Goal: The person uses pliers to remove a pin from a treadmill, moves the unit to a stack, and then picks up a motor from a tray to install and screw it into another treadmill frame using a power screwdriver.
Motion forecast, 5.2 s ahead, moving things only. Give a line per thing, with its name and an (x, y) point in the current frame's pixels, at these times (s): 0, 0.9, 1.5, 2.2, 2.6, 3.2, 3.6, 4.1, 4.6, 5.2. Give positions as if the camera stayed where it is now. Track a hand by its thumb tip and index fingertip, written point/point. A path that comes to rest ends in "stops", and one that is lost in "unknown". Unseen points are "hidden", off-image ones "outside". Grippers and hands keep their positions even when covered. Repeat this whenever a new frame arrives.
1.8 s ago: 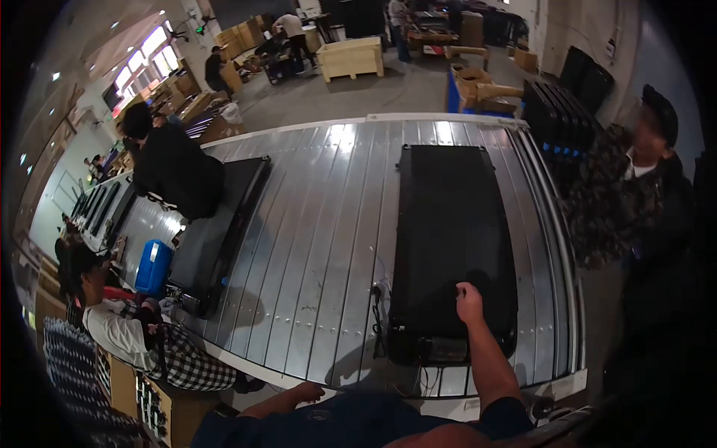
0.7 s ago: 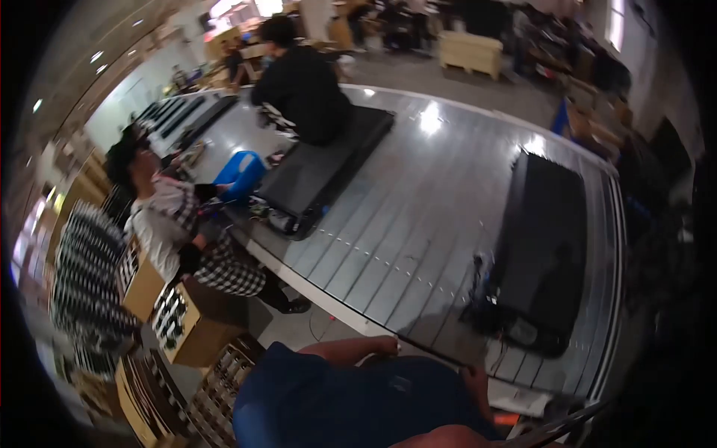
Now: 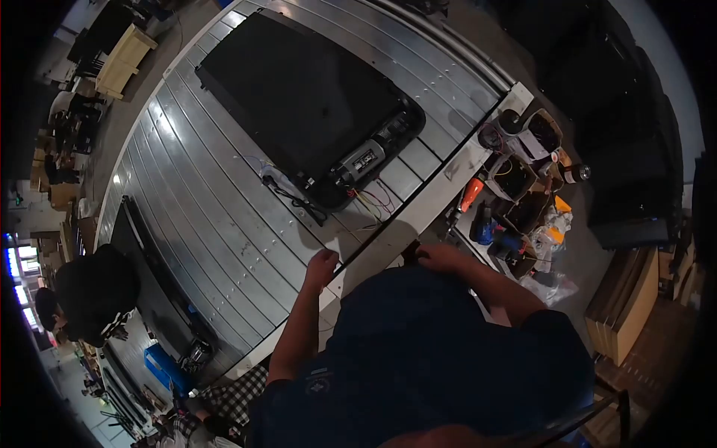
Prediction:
grey cylindrical motor with wires: (362, 160) (365, 162) (357, 185) (351, 187) (349, 187) (385, 140) (389, 140) (388, 142) (388, 144) (382, 145)
left hand: (336, 256)/(336, 256) (369, 180)/(345, 162) (374, 190)/(348, 188) (370, 182)/(341, 191) (366, 180)/(346, 188) (393, 148)/(370, 133) (395, 148)/(375, 132) (394, 150)/(374, 133) (394, 151)/(374, 135) (386, 160)/(376, 134)
right hand: (420, 261)/(419, 252) (454, 213)/(453, 210) (389, 96)/(392, 89) (399, 106)/(386, 97) (403, 114)/(402, 100) (403, 115)/(406, 112) (403, 117)/(406, 114) (402, 118)/(406, 116) (402, 121)/(405, 119) (472, 186)/(473, 185)

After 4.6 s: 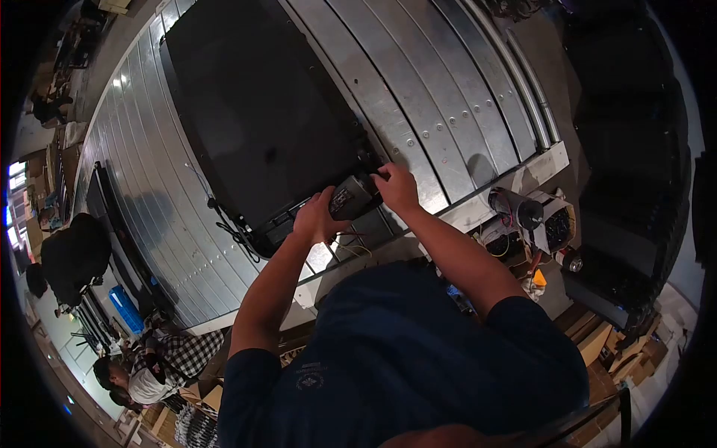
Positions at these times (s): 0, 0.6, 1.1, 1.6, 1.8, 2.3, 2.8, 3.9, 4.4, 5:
grey cylindrical motor with wires: (350, 197) (343, 194) (331, 204) stops
orange power screwdriver: (442, 265) (442, 265) (465, 245) (466, 247) (459, 259) (404, 320) (419, 328) (376, 324) (382, 285) (357, 272)
long metal screwdriver bit: hidden hidden hidden hidden hidden hidden (426, 292) (361, 283) (363, 245) (340, 241)
small dark bolt: hidden hidden hidden hidden hidden (264, 174) hidden (361, 273) (357, 231) hidden
left hand: (347, 224)/(332, 187) (339, 222)/(334, 187) (336, 232)/(331, 231) (326, 232)/(323, 239) (324, 236)/(323, 242) (270, 178)/(262, 174) (295, 190)/(294, 189) (359, 268)/(363, 272) (354, 228)/(360, 228) (329, 223)/(335, 222)
right hand: (374, 175)/(382, 170) (440, 258)/(444, 252) (440, 253)/(463, 251) (446, 253)/(456, 254) (444, 264)/(448, 264) (395, 328)/(399, 326) (404, 342)/(413, 334) (369, 335)/(380, 323) (376, 302)/(384, 288) (354, 285)/(363, 275)

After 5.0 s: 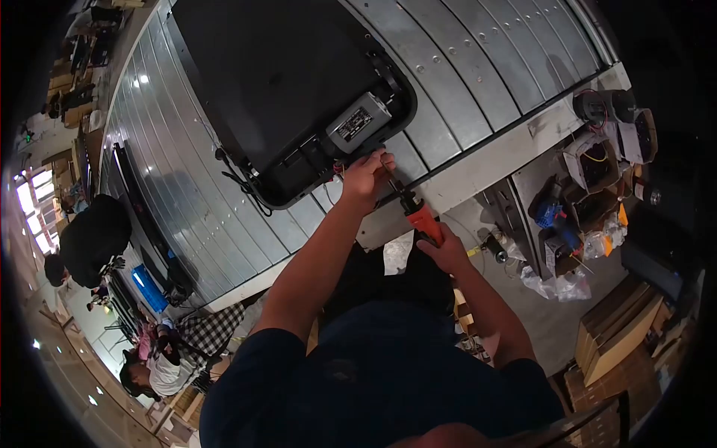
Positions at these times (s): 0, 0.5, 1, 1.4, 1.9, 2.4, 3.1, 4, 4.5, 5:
grey cylindrical motor with wires: (357, 123) (353, 123) (352, 125) (350, 126) (349, 129) (348, 130) (350, 130) (354, 132) (347, 141) (347, 141)
orange power screwdriver: (422, 221) (411, 219) (411, 222) (410, 221) (401, 224) (402, 222) (401, 221) (398, 223) (393, 228) (405, 260)
long metal screwdriver bit: (393, 181) (385, 172) (386, 175) (384, 172) (375, 175) (374, 174) (372, 178) (372, 183) (370, 185) (383, 206)
small dark bolt: (270, 74) (270, 74) (270, 74) (270, 74) (270, 74) (270, 74) (270, 74) (270, 74) (270, 74) (331, 150)
left hand: (377, 150)/(385, 151) (339, 163)/(331, 120) (333, 161)/(328, 120) (331, 162)/(330, 123) (327, 163)/(329, 123) (337, 160)/(328, 124) (368, 152)/(340, 115) (369, 154)/(345, 120) (294, 98)/(278, 89) (330, 152)/(332, 153)
right hand: (418, 242)/(428, 227) (408, 241)/(416, 231) (407, 243)/(416, 232) (407, 242)/(415, 230) (395, 244)/(403, 233) (397, 243)/(406, 228) (402, 238)/(404, 232) (398, 238)/(400, 233) (386, 250)/(402, 237) (396, 281)/(411, 267)

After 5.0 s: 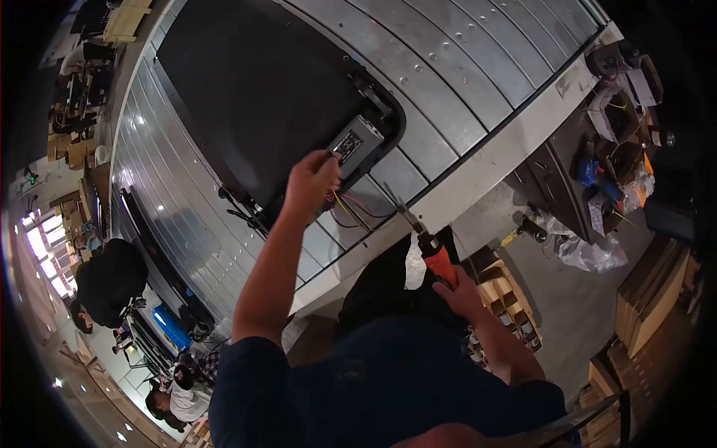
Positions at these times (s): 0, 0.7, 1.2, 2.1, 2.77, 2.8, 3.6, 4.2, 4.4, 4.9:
grey cylindrical motor with wires: (353, 144) (353, 144) (353, 144) (359, 135) (361, 135) (361, 135) (369, 169) (369, 169) hidden hidden
orange power screwdriver: (439, 262) (454, 252) (442, 227) (432, 212) (463, 242) (466, 243) (561, 337) (660, 315) (673, 310) hidden
long metal screwdriver bit: (404, 209) (408, 204) (400, 180) (394, 173) (439, 184) (443, 183) (613, 240) hidden hidden hidden
small dark bolt: (335, 157) (394, 186) (387, 163) hidden hidden hidden hidden hidden hidden hidden
left hand: (334, 159)/(337, 160) (394, 187)/(403, 188) (387, 164)/(396, 162) (341, 126)/(331, 120) (346, 125)/(333, 114) (346, 126)/(334, 114) (609, 256)/(601, 259) unknown
right hand: (435, 287)/(447, 269) (462, 275)/(461, 264) (444, 247)/(452, 238) (432, 228)/(439, 221) (460, 259)/(462, 254) (462, 263)/(463, 257) (603, 321)/(582, 255) (672, 304)/(685, 249) (684, 304)/(695, 246) unknown

